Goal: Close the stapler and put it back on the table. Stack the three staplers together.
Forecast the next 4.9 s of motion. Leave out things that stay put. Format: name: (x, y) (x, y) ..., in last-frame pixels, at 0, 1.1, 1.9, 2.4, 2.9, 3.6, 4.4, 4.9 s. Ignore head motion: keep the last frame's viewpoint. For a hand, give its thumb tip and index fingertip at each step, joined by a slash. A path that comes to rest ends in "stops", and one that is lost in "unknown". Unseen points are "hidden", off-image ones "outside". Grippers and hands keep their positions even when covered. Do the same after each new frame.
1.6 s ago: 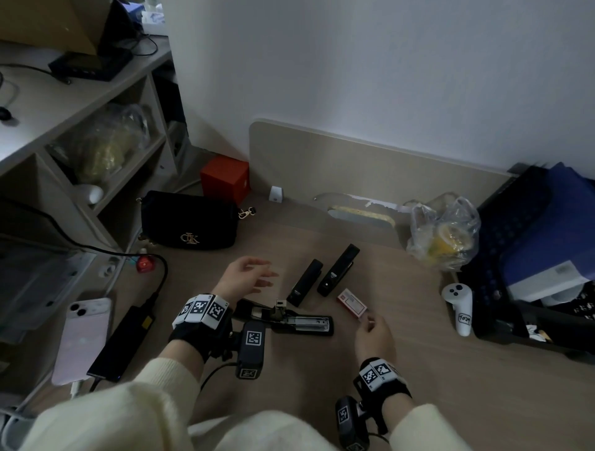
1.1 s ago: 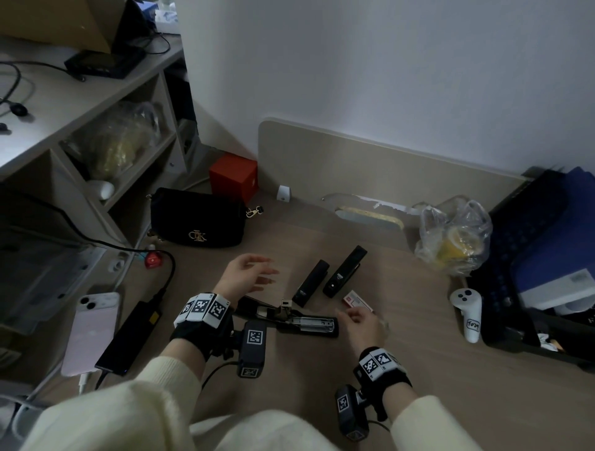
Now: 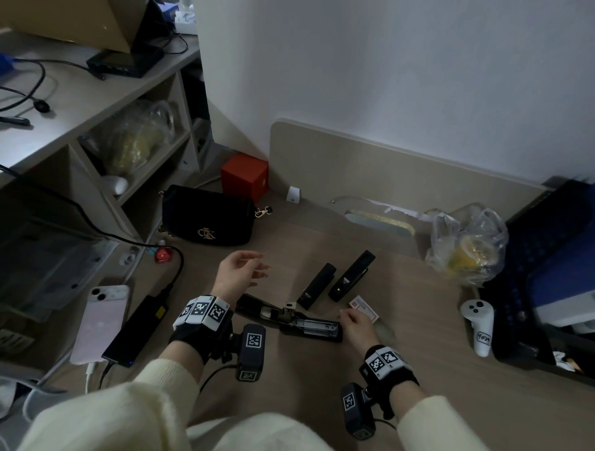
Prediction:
large gray-black stapler: (294, 322) (294, 322) (290, 319) (290, 320) (299, 323) (303, 325) (301, 321) (282, 315)
left hand: (256, 257)/(262, 255) (251, 261)/(258, 258) (256, 281)/(256, 281) (273, 288)/(268, 291) (307, 295)/(296, 295) (294, 298)/(295, 298) (297, 320)/(294, 305) (269, 332)/(266, 312)
right hand: (340, 312)/(335, 317) (318, 327)/(324, 327) (318, 332)/(325, 330) (314, 331)/(320, 332) (316, 346)/(324, 324) (325, 317)/(326, 332) (327, 307)/(319, 322) (302, 285)/(298, 299)

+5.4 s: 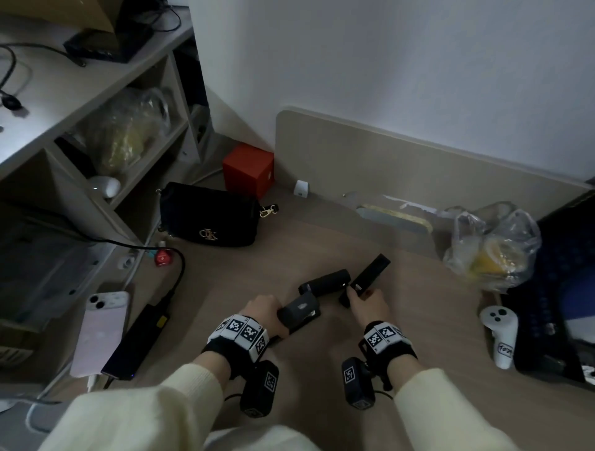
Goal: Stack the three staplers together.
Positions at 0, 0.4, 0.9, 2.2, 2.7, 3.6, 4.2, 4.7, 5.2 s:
large gray-black stapler: (294, 315) (298, 289) (298, 293) (297, 307) (298, 300) (301, 294) (301, 298) (299, 300) (298, 302)
long black stapler: (366, 278) (367, 277) (351, 300) (315, 314) (314, 307) (315, 305) (314, 305) (315, 306) (313, 311)
short black stapler: (324, 283) (324, 283) (324, 283) (324, 283) (324, 283) (332, 267) (330, 303) (329, 312) (328, 314)
left hand: (282, 331)/(278, 319) (300, 306)/(284, 300) (294, 318)/(284, 305) (300, 318)/(289, 325) (302, 301)/(290, 317) (325, 314)/(300, 286) (321, 316)/(300, 286) (305, 341)/(296, 298) (295, 341)/(293, 298)
right hand: (350, 288)/(364, 296) (344, 279)/(350, 295) (334, 311)/(340, 327) (299, 338)/(314, 335) (304, 318)/(316, 325) (351, 273)/(344, 270) (344, 297)/(330, 278) (338, 315)/(332, 283) (361, 329)/(387, 318)

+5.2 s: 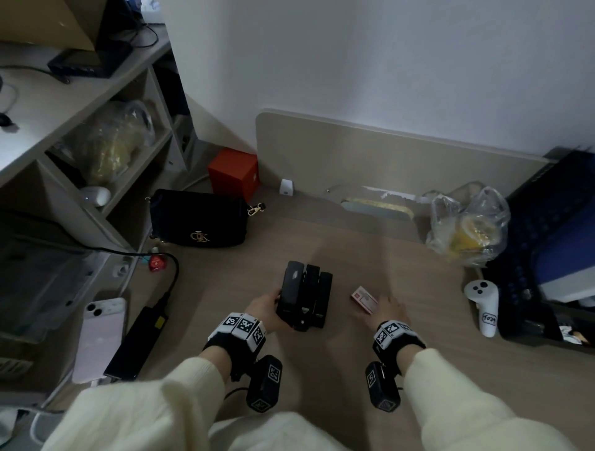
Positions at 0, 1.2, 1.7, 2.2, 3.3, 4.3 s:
red and white staple box: (365, 299) (306, 289) (290, 277) (296, 278) (310, 281) (341, 305)
left hand: (291, 329)/(286, 290) (306, 279)/(306, 287) (288, 267)/(294, 279) (294, 269)/(302, 281) (316, 309)/(315, 296) (286, 283)/(279, 272)
right hand: (353, 313)/(377, 301) (327, 286)/(334, 271) (335, 269)/(333, 294) (325, 271)/(324, 288) (300, 293)/(315, 267) (329, 319)/(345, 292)

